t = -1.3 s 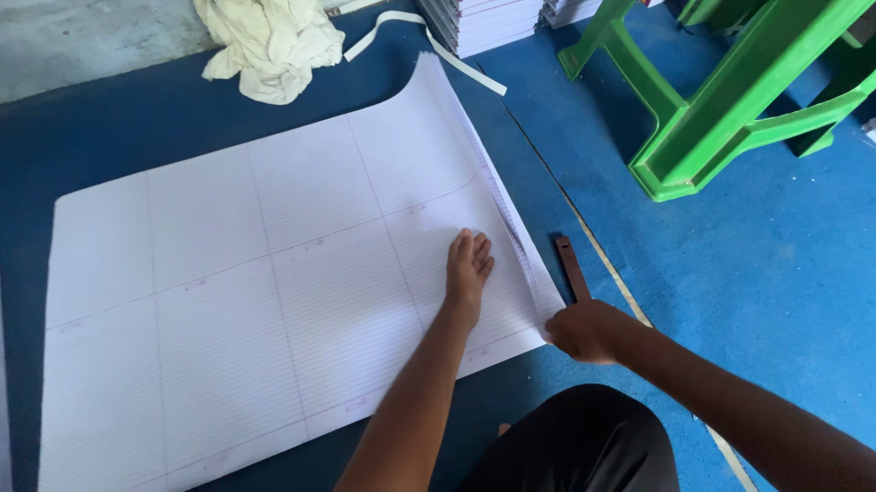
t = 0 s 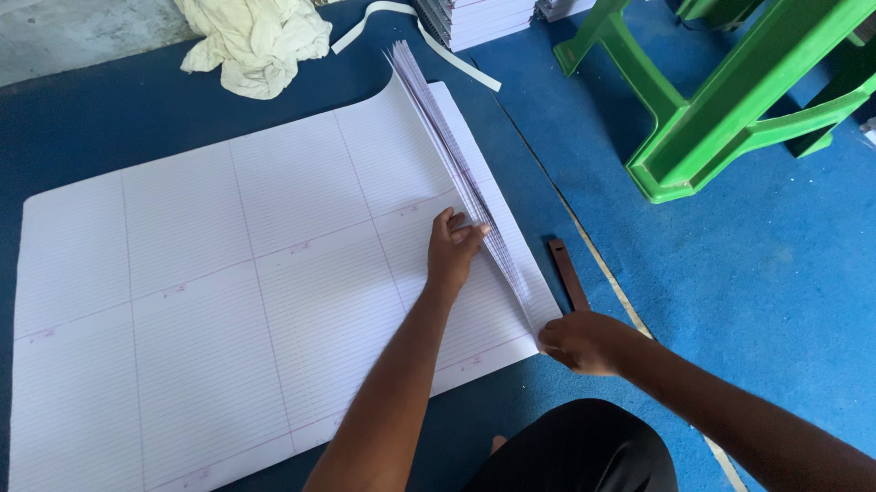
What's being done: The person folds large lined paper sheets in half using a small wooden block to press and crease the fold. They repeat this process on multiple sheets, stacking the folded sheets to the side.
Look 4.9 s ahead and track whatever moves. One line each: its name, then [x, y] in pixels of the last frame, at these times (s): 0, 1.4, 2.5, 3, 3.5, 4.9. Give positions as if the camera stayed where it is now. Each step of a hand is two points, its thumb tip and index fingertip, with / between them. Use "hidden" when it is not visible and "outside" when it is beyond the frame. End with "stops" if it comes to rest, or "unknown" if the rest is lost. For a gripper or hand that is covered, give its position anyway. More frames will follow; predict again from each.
left hand: [487, 226]/[451, 211] [498, 231]/[468, 214] [489, 244]/[454, 186] [493, 221]/[476, 213] [484, 224]/[484, 230] [483, 216]/[479, 207]

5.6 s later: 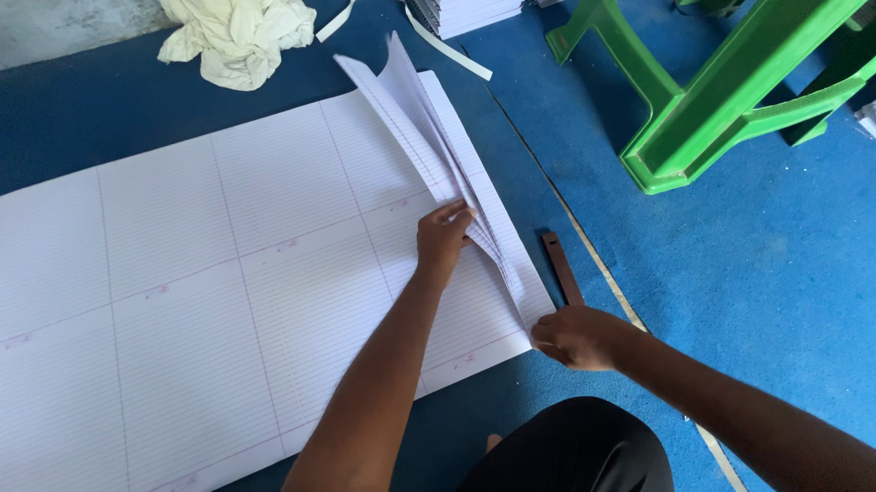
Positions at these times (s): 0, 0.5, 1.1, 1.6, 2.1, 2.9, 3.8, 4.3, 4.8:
left hand: [472, 211]/[468, 203] [475, 207]/[475, 224] [468, 208]/[467, 222] [449, 195]/[469, 218] [465, 204]/[470, 219] [472, 209]/[473, 219] [456, 210]/[459, 227] [463, 205]/[437, 198] [472, 379]/[489, 392]
right hand: [537, 355]/[545, 348] [540, 353]/[547, 347] [490, 243]/[502, 234] [476, 230]/[480, 224] [483, 217]/[481, 227] [483, 222]/[483, 228] [482, 223]/[493, 237] [515, 248]/[516, 246] [519, 252]/[520, 230]

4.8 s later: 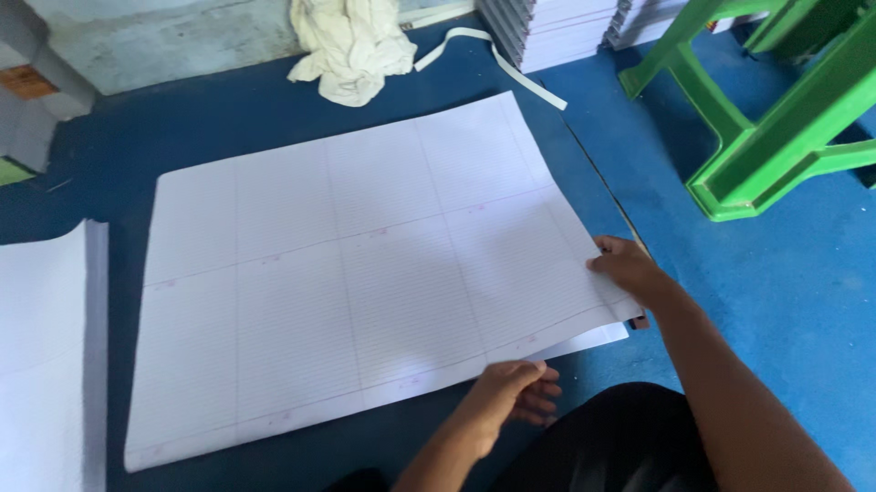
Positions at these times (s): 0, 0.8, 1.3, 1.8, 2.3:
left hand: [541, 361]/[553, 379] [331, 399]/[349, 396] [186, 413]/[201, 405] [125, 445]/[119, 428] [131, 374]/[127, 383]
right hand: [588, 261]/[589, 244] [582, 266]/[586, 249] [577, 269]/[582, 252] [576, 272]/[582, 258] [561, 233]/[583, 232]

